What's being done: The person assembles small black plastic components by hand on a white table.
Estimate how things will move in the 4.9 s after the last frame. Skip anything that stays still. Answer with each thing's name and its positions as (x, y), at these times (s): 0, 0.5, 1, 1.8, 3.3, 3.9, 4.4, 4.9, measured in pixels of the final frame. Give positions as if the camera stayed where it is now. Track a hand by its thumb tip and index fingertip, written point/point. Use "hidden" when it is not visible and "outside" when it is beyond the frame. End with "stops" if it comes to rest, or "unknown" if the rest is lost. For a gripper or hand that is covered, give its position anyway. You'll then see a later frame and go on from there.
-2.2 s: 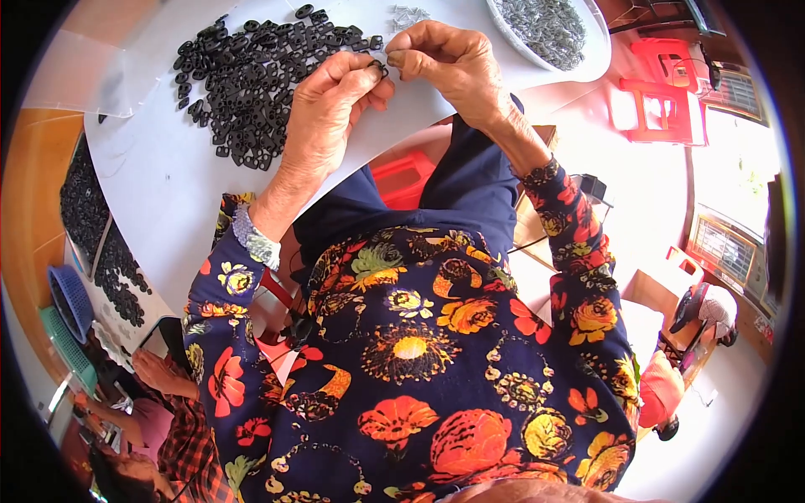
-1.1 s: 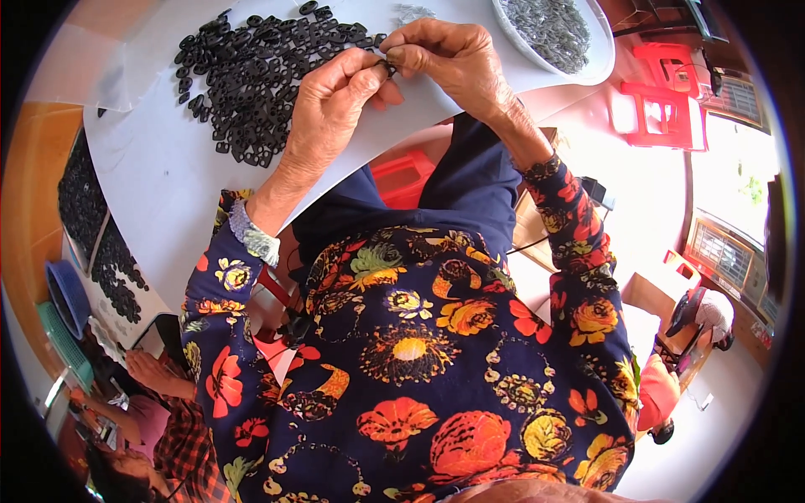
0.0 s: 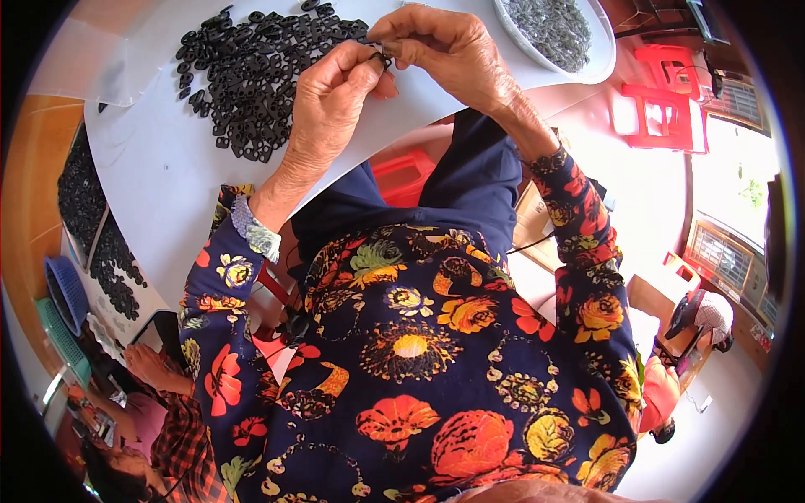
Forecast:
black plastic clip cover: hidden hidden hidden hidden outside (384, 31) (378, 19) (386, 27)
left hand: (378, 63)/(386, 70) (377, 58)/(385, 67) (369, 55)/(381, 58) (363, 53)/(375, 59) outside (378, 21)/(388, 20) (375, 3)/(382, 7) (390, 10)/(387, 10)
right hand: (396, 46)/(376, 34) (388, 43)/(383, 40) (375, 36)/(378, 39) (380, 39)/(388, 50) (384, 50)/(369, 40) (401, 27)/(387, 19) (393, 36)/(396, 16) (401, 31)/(406, 14)

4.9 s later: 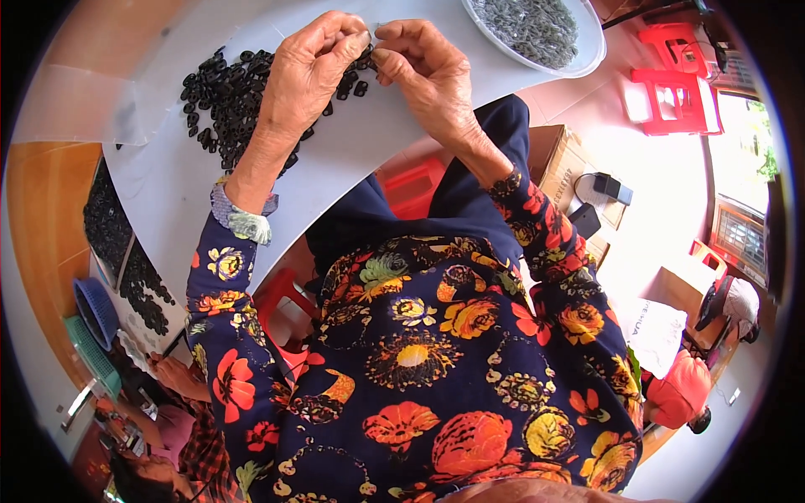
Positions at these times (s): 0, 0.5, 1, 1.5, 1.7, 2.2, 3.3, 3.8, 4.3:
black plastic clip piece: hidden (364, 62) (366, 66) (363, 66) (361, 67) (358, 87) (358, 81) (365, 46) hidden
black plastic clip cover: (365, 54) (365, 46) (361, 55) (362, 52) (359, 57) (359, 80) (359, 75) (364, 41) hidden
left hand: (364, 37)/(364, 36) (360, 50)/(358, 67) (355, 60)/(357, 80) (355, 56)/(361, 71) (346, 52)/(347, 71) (345, 74)/(350, 85) (347, 73)/(344, 92) (348, 76)/(361, 96) (383, 78)/(384, 104)
right hand: (379, 56)/(382, 38) (379, 60)/(377, 39) (381, 61)/(375, 43) (374, 64)/(370, 42) (357, 83)/(356, 49) (357, 102)/(351, 68) (357, 96)/(353, 71) (362, 60)/(371, 38) (322, 5)/outside

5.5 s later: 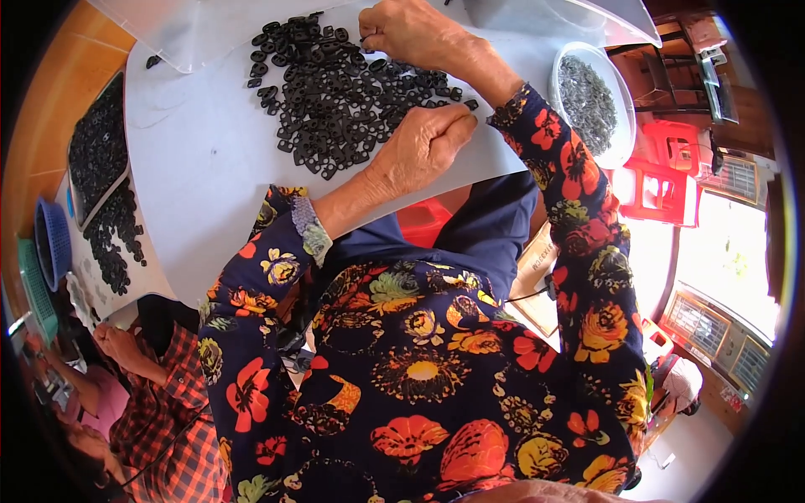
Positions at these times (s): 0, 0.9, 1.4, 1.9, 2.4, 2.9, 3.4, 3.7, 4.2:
black plastic clip piece: hidden (372, 50) (416, 55) (440, 87) (442, 98) (420, 98) stops
black plastic clip piece: hidden hidden hidden hidden (459, 95) (461, 113) (440, 133) stops
left hand: (472, 119)/(459, 138) (470, 116)/(456, 135) (408, 61)/(430, 87) (427, 76)/(437, 97) (436, 96)/(445, 105) (411, 93)/(421, 101) stops
right hand: (370, 38)/(370, 31) (382, 41)/(380, 39) (428, 54)/(421, 41) (452, 94)/(442, 76) (459, 82)/(456, 82) (466, 118)/(467, 112) (470, 94)/(468, 89) (459, 99)/(456, 89) (455, 110)/(451, 105)

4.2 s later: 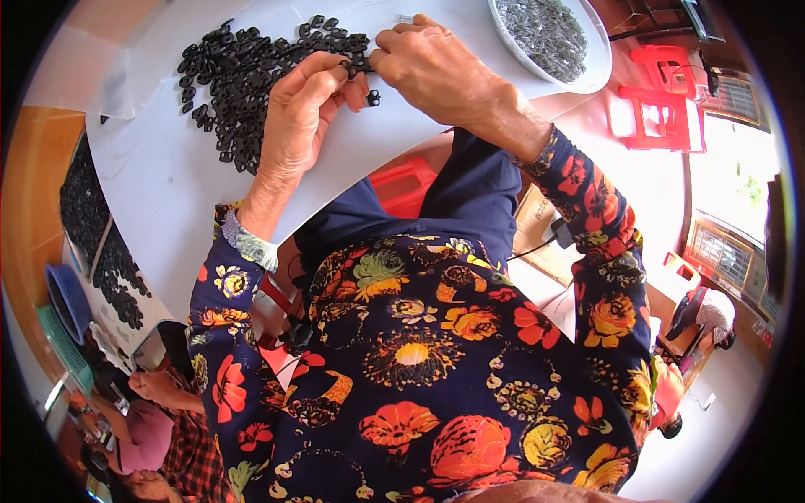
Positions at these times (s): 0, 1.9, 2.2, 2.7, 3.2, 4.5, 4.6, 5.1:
black plastic clip piece: (347, 68) (366, 65) (365, 63) (358, 63) (357, 59) (349, 57) (352, 55) (367, 61)
small metal spring: hidden (364, 53) (361, 54) (355, 54) (349, 48) hidden hidden hidden
left hand: (336, 70)/(352, 66) (364, 70)/(369, 76) (363, 68)/(370, 73) (359, 67)/(369, 70) (352, 65)/(365, 65) (340, 61)/(354, 58) (340, 58)/(356, 54) (360, 70)/(370, 80)
right hand: (398, 69)/(392, 64) (382, 55)/(367, 37) (374, 50)/(365, 47) (365, 50)/(362, 32) (357, 48)/(358, 51) (350, 40)/(353, 40) (352, 39)/(354, 43) (380, 50)/(378, 50)

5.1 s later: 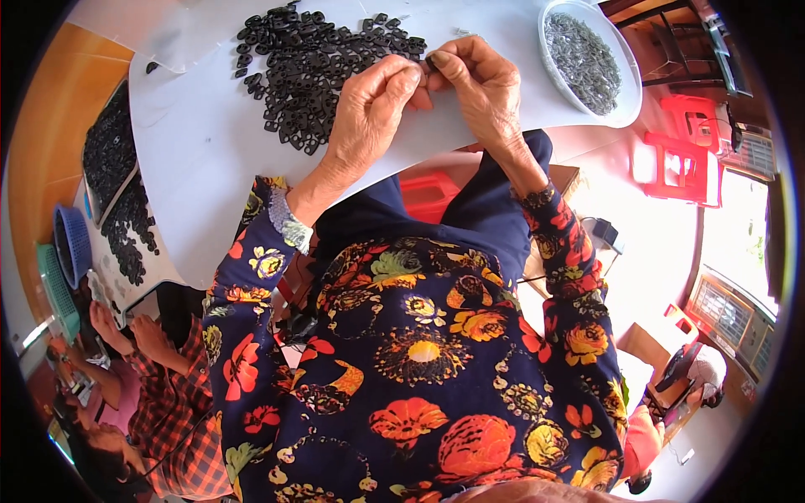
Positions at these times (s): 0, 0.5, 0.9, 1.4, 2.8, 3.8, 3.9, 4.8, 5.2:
black plastic clip cover: hidden (353, 31) (350, 38) (413, 52) (428, 58) (425, 65) (423, 66) hidden hidden
left hand: (418, 72)/(424, 83) (346, 39)/(356, 22) (349, 41)/(353, 27) (408, 48)/(410, 61) (424, 46)/(414, 64) (419, 51)/(409, 68) (417, 52)/(408, 68) (431, 88)/(421, 107) (437, 83)/(429, 110)
right hand: (437, 57)/(434, 57) (429, 81)/(423, 61) (428, 84)/(422, 70) (434, 73)/(432, 54) (415, 80)/(428, 51) (413, 81)/(426, 59) (414, 82)/(425, 59) (423, 2)/outside (421, 18)/(425, 16)

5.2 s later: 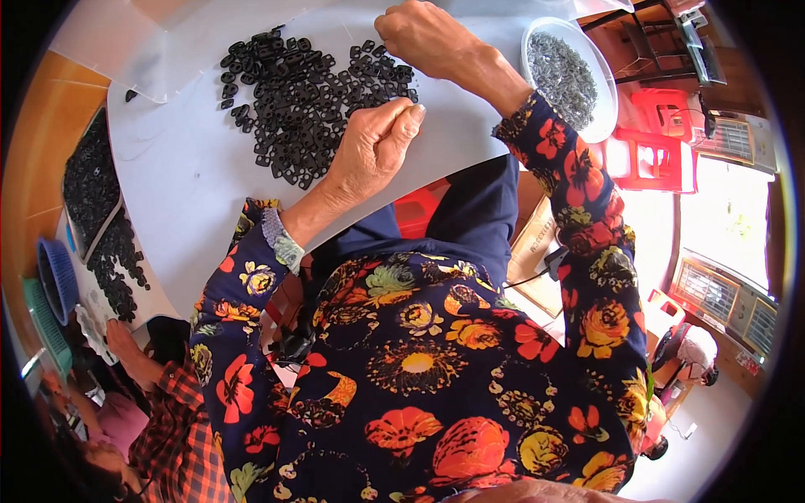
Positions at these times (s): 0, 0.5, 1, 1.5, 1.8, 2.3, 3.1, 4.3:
black plastic clip piece: hidden hidden (345, 45) (382, 60) (402, 71) (398, 77) (400, 82) (401, 88)
small metal spring: hidden (415, 74) (413, 92) (413, 73) (410, 70) (409, 73) (404, 74) (401, 78)
left hand: (422, 109)/(414, 134) (389, 77)/(381, 88) (337, 47)/(335, 38) (377, 60)/(385, 59) (397, 74)/(402, 76) (388, 86)/(392, 90) (397, 88)/(398, 91) (398, 94)/(401, 87)
right hand: (399, 39)/(403, 37) (430, 79)/(417, 74) (429, 100)/(415, 94) (423, 77)/(415, 71) (419, 77)/(414, 71) (420, 73)/(413, 65) (414, 78)/(411, 63) (409, 78)/(405, 81)

